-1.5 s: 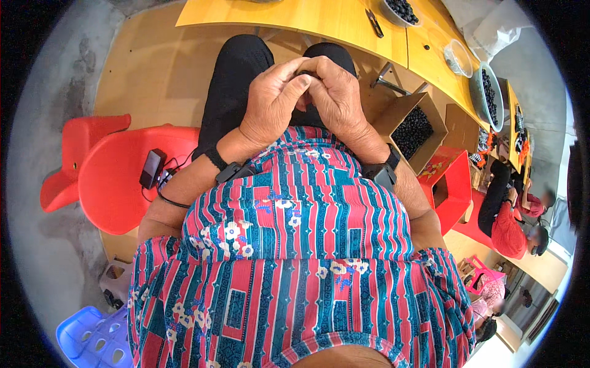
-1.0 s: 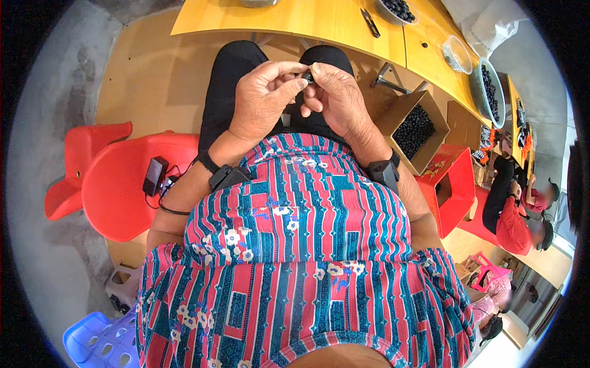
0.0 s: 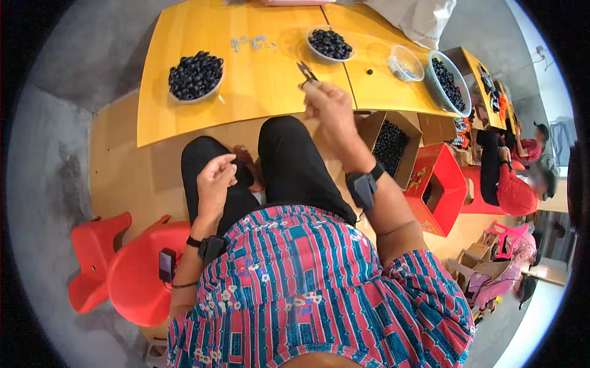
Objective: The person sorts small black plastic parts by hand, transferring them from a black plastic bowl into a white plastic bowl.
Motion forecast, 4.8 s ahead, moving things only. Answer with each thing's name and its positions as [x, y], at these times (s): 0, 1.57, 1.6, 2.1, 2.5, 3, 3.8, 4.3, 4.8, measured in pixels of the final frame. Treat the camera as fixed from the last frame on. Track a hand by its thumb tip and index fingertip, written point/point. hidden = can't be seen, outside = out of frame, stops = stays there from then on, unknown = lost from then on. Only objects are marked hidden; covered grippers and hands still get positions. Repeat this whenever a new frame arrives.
small black plastic shell: hidden [221, 82] [223, 84] [231, 146] [233, 157] [229, 155] [225, 168] [232, 173] [238, 175]
left hand: [233, 167]/[233, 157] [244, 186]/[249, 178] [242, 185]/[247, 177] [221, 161]/[223, 145] [231, 166]/[230, 148] [230, 162]/[230, 148] [222, 172]/[227, 162] [228, 178]/[233, 170] [235, 182]/[239, 172]
right hand: [306, 86]/[304, 97] [224, 90]/[222, 81] [225, 91]/[223, 84] [237, 144]/[224, 141] [240, 144]/[236, 161] [235, 148]/[235, 156] [229, 173]/[221, 165] [222, 102]/[225, 91] [228, 102]/[228, 95]

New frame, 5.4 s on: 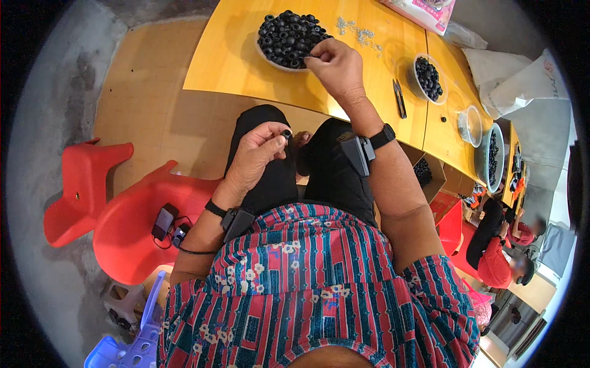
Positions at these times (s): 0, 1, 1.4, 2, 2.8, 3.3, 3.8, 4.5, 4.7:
small black plastic shell: [286, 134] [302, 117] [301, 126] [296, 139] [294, 133] [300, 121] [312, 115] [322, 117] [322, 119]
small black plastic cap: [308, 58] [339, 111] [357, 111] hidden hidden hidden hidden hidden hidden
tiny silver metal insert: hidden hidden hidden hidden hidden [310, 120] [324, 111] [328, 116] [325, 118]
left hand: [281, 138]/[287, 132] [295, 122]/[303, 116] [294, 129]/[303, 124] [291, 141]/[298, 136] [287, 136]/[295, 131] [293, 121]/[303, 119] [305, 117]/[316, 112] [319, 124]/[320, 111] [322, 129]/[323, 114]
right hand: [312, 59]/[316, 54] [347, 116]/[344, 110] [365, 113]/[359, 107] [343, 61]/[343, 52] [341, 73]/[343, 73] [318, 121]/[323, 116] [330, 114]/[329, 109] [333, 119]/[335, 115] [330, 119]/[335, 117]

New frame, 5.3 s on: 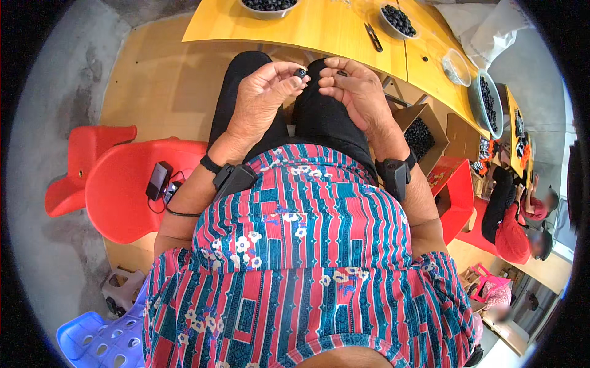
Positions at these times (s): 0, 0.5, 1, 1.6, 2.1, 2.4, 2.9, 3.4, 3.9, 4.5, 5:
small black plastic cap: [342, 74] [334, 73] [326, 75] [322, 75] [320, 73] [322, 75] [321, 74] [318, 75] stops
right hand: [336, 69]/[328, 64] [333, 74]/[315, 66] [331, 77]/[320, 62] [331, 77]/[325, 67] [328, 77]/[322, 67] [328, 77]/[325, 68] [326, 77]/[325, 63] [323, 77]/[323, 64] [322, 77]/[323, 63] [321, 80]/[319, 69] [322, 79]/[314, 65]

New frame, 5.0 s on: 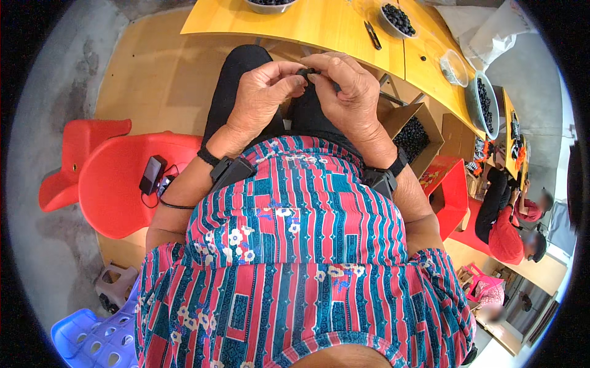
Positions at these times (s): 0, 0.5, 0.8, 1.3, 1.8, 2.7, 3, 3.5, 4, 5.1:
right hand: [318, 75]/[311, 61] [312, 76]/[311, 67] [314, 73]/[312, 65] [314, 75]/[315, 69] [315, 75]/[316, 73] [319, 77]/[315, 71] [320, 78]/[317, 70] [320, 77]/[317, 70] [320, 79]/[317, 71] [319, 83]/[315, 76]

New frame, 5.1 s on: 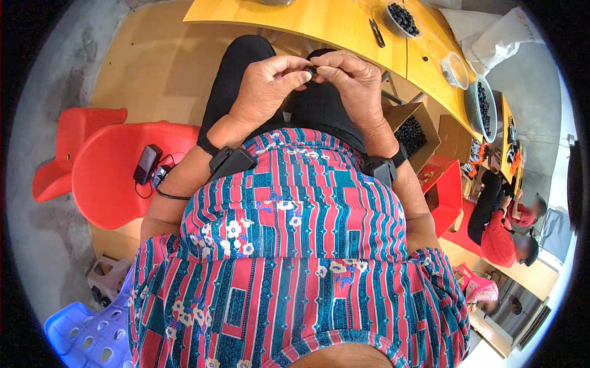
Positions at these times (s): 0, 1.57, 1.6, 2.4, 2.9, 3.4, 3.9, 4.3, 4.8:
left hand: [306, 75]/[308, 67] [309, 74]/[311, 65] [309, 75]/[311, 64] [314, 78]/[314, 63] [315, 81]/[318, 61] [314, 70]/[330, 64] [303, 64]/[321, 71] [298, 65]/[316, 73] [299, 64]/[311, 65]
right hand: [320, 71]/[317, 64] [325, 70]/[320, 61] [326, 69]/[321, 61] [331, 70]/[315, 79] [320, 76]/[313, 80] [301, 87]/[305, 82] [294, 92]/[297, 85] [291, 91]/[294, 86] [307, 85]/[311, 72]

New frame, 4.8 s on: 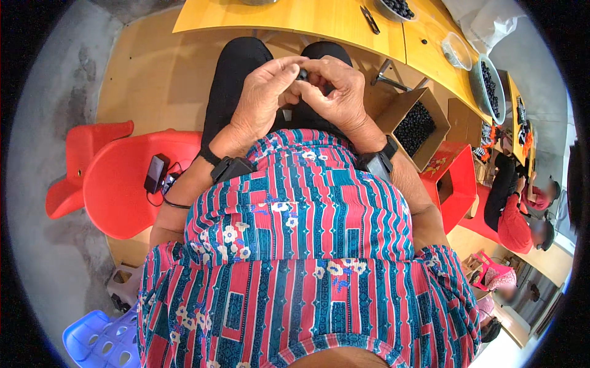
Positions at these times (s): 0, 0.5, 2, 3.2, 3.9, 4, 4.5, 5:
left hand: [289, 63]/[303, 62] [289, 71]/[306, 64] [304, 76]/[309, 67] [302, 73]/[308, 63] [303, 75]/[308, 66] stops
right hand: [300, 83]/[302, 69] [302, 87]/[297, 68] [323, 64]/[323, 79] [317, 64]/[309, 73] [319, 64]/[314, 74] [319, 65]/[314, 76] [318, 64]/[310, 75] [316, 63]/[305, 60]

